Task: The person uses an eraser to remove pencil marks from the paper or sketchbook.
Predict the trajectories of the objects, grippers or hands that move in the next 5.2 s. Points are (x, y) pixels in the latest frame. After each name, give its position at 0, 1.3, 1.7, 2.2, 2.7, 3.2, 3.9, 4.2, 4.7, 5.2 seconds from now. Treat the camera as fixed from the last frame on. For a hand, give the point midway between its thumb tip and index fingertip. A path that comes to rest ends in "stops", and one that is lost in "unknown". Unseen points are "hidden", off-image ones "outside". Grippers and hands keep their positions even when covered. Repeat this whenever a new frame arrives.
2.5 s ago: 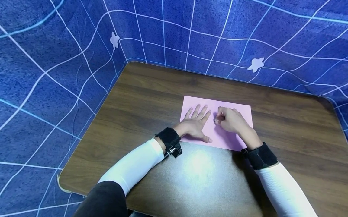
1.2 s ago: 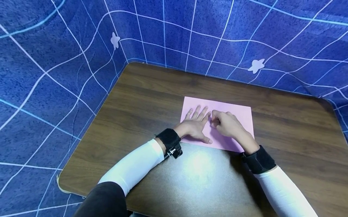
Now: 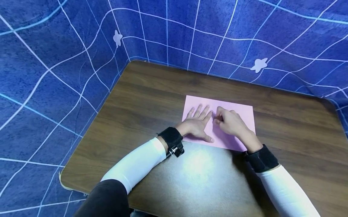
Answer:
small eraser: (215, 120) (227, 118) (227, 121) (217, 122) (231, 119) (219, 121) (221, 119) (223, 120) (234, 119) (226, 120)
right hand: (216, 119) (224, 117) (225, 121) (216, 122) (230, 119) (217, 121) (220, 120) (220, 121) (230, 119) (224, 119)

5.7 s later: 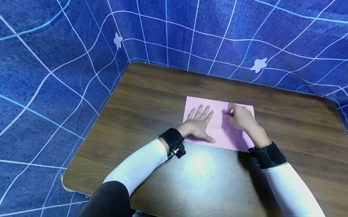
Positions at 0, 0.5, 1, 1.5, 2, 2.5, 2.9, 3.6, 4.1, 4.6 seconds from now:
small eraser: (226, 116) (234, 117) (216, 116) (228, 115) (229, 119) (216, 123) (233, 122) (227, 123) (229, 121) (224, 123)
right hand: (224, 115) (231, 116) (215, 116) (224, 115) (226, 118) (213, 123) (229, 122) (225, 123) (227, 121) (222, 123)

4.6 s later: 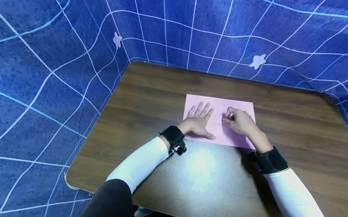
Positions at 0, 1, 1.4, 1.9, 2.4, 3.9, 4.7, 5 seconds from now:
small eraser: (223, 120) (228, 116) (228, 118) (223, 118) (230, 121) (217, 120) (215, 121) (223, 123)
right hand: (222, 120) (226, 116) (226, 118) (221, 118) (228, 121) (215, 121) (213, 121) (222, 122)

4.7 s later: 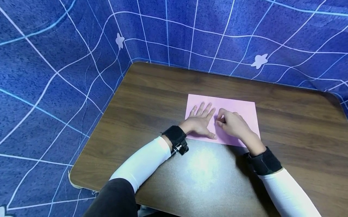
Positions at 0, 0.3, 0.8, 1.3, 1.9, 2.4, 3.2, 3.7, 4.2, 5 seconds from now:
small eraser: (217, 121) (225, 123) (222, 121) (230, 124) (218, 122) (232, 125) (232, 125) (228, 121) (229, 120) (226, 119)
right hand: (215, 121) (223, 122) (221, 120) (227, 124) (216, 123) (229, 125) (230, 126) (225, 121) (226, 119) (223, 119)

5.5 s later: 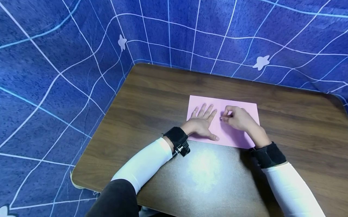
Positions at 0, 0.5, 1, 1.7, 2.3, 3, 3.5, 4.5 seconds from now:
small eraser: (221, 118) (230, 113) (234, 112) (237, 111) (233, 115) (230, 115) (236, 111) (238, 114)
left hand: (214, 124) (214, 124) (214, 123) (214, 123) (214, 123) (214, 123) (212, 125) (206, 109)
right hand: (220, 119) (227, 113) (232, 112) (234, 110) (230, 114) (228, 117) (233, 112) (240, 112)

